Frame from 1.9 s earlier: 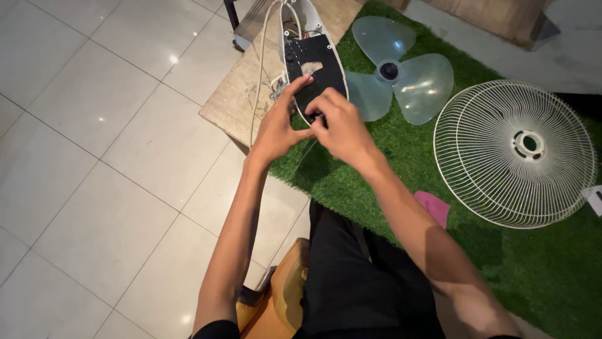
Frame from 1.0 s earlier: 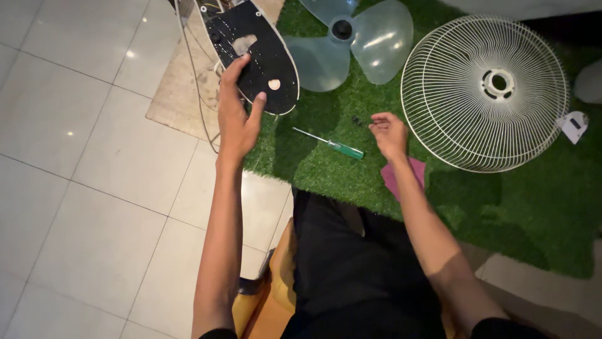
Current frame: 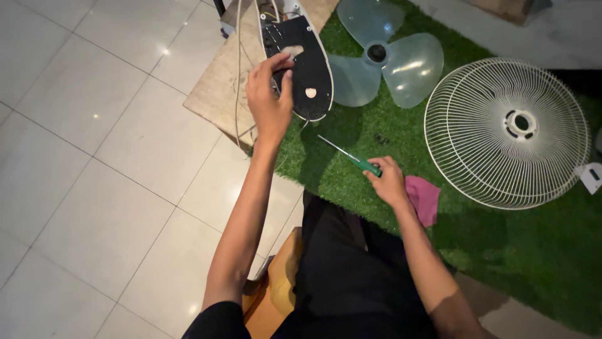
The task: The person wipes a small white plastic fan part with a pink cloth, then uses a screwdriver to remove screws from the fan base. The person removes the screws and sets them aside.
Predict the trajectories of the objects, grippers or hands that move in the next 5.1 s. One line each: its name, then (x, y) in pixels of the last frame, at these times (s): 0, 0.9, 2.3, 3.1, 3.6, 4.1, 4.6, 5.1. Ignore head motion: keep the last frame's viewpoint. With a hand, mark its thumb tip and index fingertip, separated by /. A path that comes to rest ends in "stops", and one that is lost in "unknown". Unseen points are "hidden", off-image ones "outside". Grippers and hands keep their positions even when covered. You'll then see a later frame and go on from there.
green-handled screwdriver: (353, 158) (391, 74) (304, 54) (308, 62) (292, 54) (281, 51) (281, 50) hidden
left hand: (288, 73)/(285, 57) (280, 62)/(268, 46) (278, 68)/(270, 54) (278, 68)/(269, 55) (278, 68)/(270, 55) stops
right hand: (365, 174)/(370, 162) (417, 70)/(421, 56) (303, 58)/(314, 39) (312, 63)/(323, 45) (289, 53)/(306, 32) (286, 55)/(309, 36) (307, 48)/(302, 34) (285, 66)/(285, 38)

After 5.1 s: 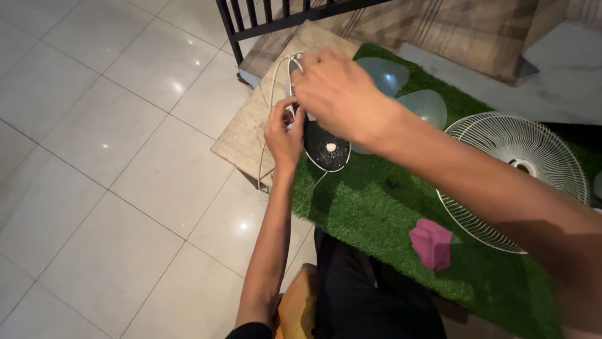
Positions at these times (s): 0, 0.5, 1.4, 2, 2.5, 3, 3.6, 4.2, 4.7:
right hand: (311, 106)/(311, 82) (316, 98)/(311, 80) (322, 101)/(317, 92) (321, 99)/(317, 89) (325, 98)/(328, 90) (338, 98)/(327, 82) (327, 99)/(318, 85) (329, 99)/(327, 86) (321, 101)/(313, 74)

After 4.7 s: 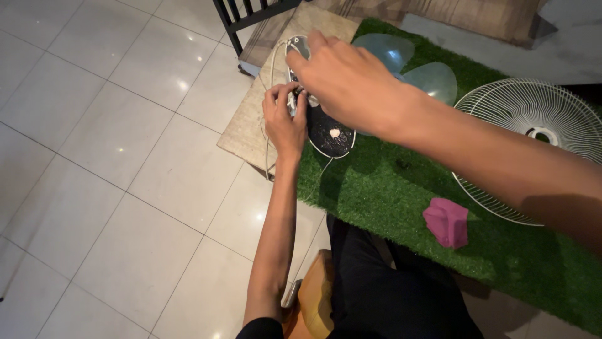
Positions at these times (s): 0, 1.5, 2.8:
left hand: (303, 94)/(296, 85) (302, 93)/(296, 86) (301, 87)/(284, 95)
right hand: (316, 89)/(305, 61) (320, 84)/(312, 60) (412, 164)/(416, 149)

